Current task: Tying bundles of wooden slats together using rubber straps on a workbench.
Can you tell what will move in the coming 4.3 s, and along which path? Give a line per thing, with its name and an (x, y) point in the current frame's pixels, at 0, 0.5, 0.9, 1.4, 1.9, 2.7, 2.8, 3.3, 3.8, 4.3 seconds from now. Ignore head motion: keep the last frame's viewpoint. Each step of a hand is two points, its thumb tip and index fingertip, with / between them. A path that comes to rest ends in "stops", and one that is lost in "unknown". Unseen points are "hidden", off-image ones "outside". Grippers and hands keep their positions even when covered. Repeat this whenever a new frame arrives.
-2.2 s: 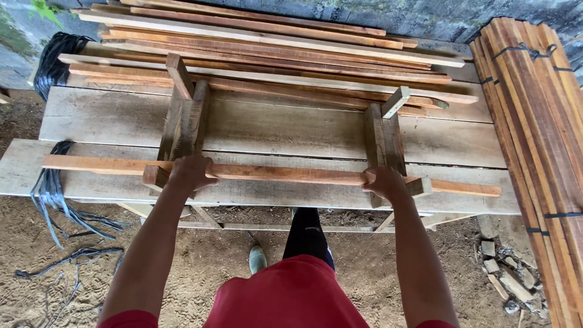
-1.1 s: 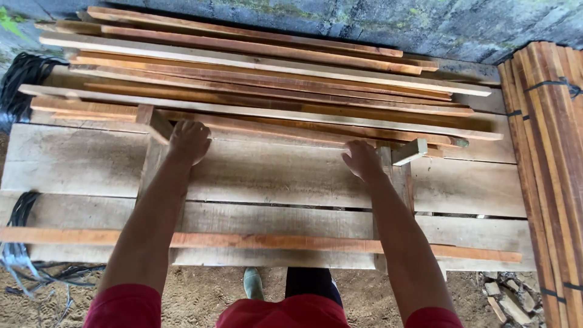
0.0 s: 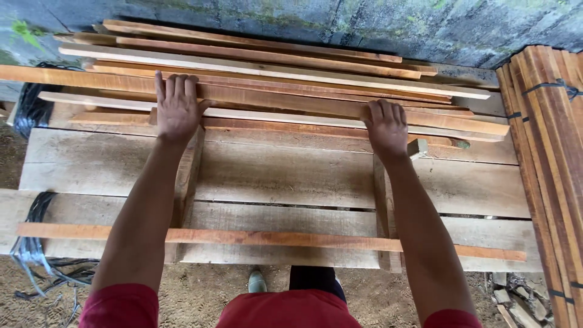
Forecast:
orange-brown wooden slat: (251, 97) (252, 156) (262, 191) (262, 193) (258, 218) (256, 219) (262, 221) (258, 223) (262, 220) (263, 220)
left hand: (213, 103)/(194, 82) (221, 163)/(203, 145) (232, 199)/(219, 185) (227, 193)/(218, 185) (227, 219)/(214, 215) (234, 224)/(223, 222) (220, 224)/(212, 212) (213, 210)/(201, 217) (212, 207)/(202, 214) (206, 203)/(198, 211)
right hand: (365, 121)/(371, 104) (364, 167)/(376, 153) (346, 201)/(357, 193) (344, 203)/(352, 191) (346, 226)/(350, 223) (332, 228)/(342, 225) (356, 231)/(364, 222) (371, 214)/(378, 216) (371, 211)/(380, 213) (379, 206)/(386, 217)

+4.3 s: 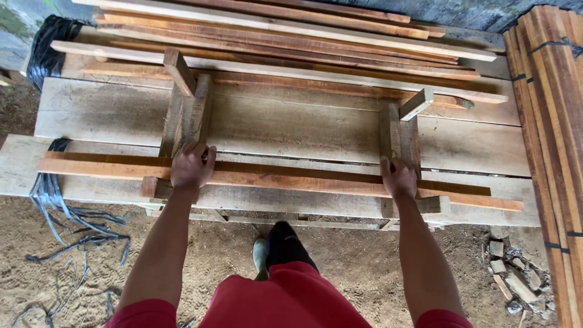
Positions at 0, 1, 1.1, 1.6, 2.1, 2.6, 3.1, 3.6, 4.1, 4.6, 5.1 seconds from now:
orange wooden slat with dark middle: (287, 66) (287, 66) (287, 66) (287, 66) (287, 66) (281, 71) (281, 60) (276, 53) (282, 137) (281, 150) (279, 163)
left hand: (213, 149)/(205, 158) (207, 154)/(204, 155) (206, 154)/(204, 157) (222, 128)/(213, 132) (233, 66)/(227, 62) (235, 71)/(230, 66) (226, 64)/(221, 47) (228, 56)/(205, 42) (229, 143)/(213, 126) (230, 150)/(217, 138) (229, 152)/(219, 152)
right hand: (382, 159)/(389, 171) (385, 160)/(385, 166) (384, 160)/(388, 166) (370, 139)/(375, 151) (349, 77)/(351, 73) (341, 71)/(346, 70) (355, 75)/(364, 67) (373, 78)/(383, 62) (351, 150)/(364, 138) (343, 159)/(357, 150) (346, 162)/(355, 164)

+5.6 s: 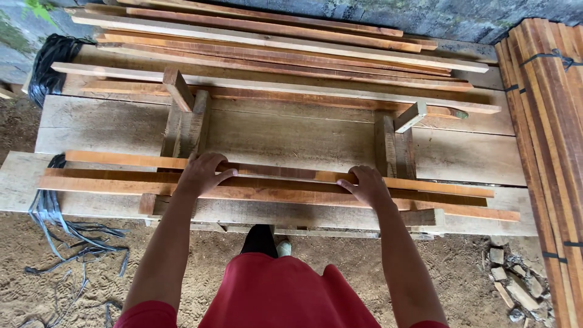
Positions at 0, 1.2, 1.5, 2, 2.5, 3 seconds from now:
left hand: (236, 172)/(225, 163) (280, 206)/(276, 177) (254, 201)/(245, 173) (237, 203)/(226, 170) stops
right hand: (340, 182)/(351, 177) (296, 209)/(303, 180) (317, 206)/(324, 179) (347, 205)/(366, 183) stops

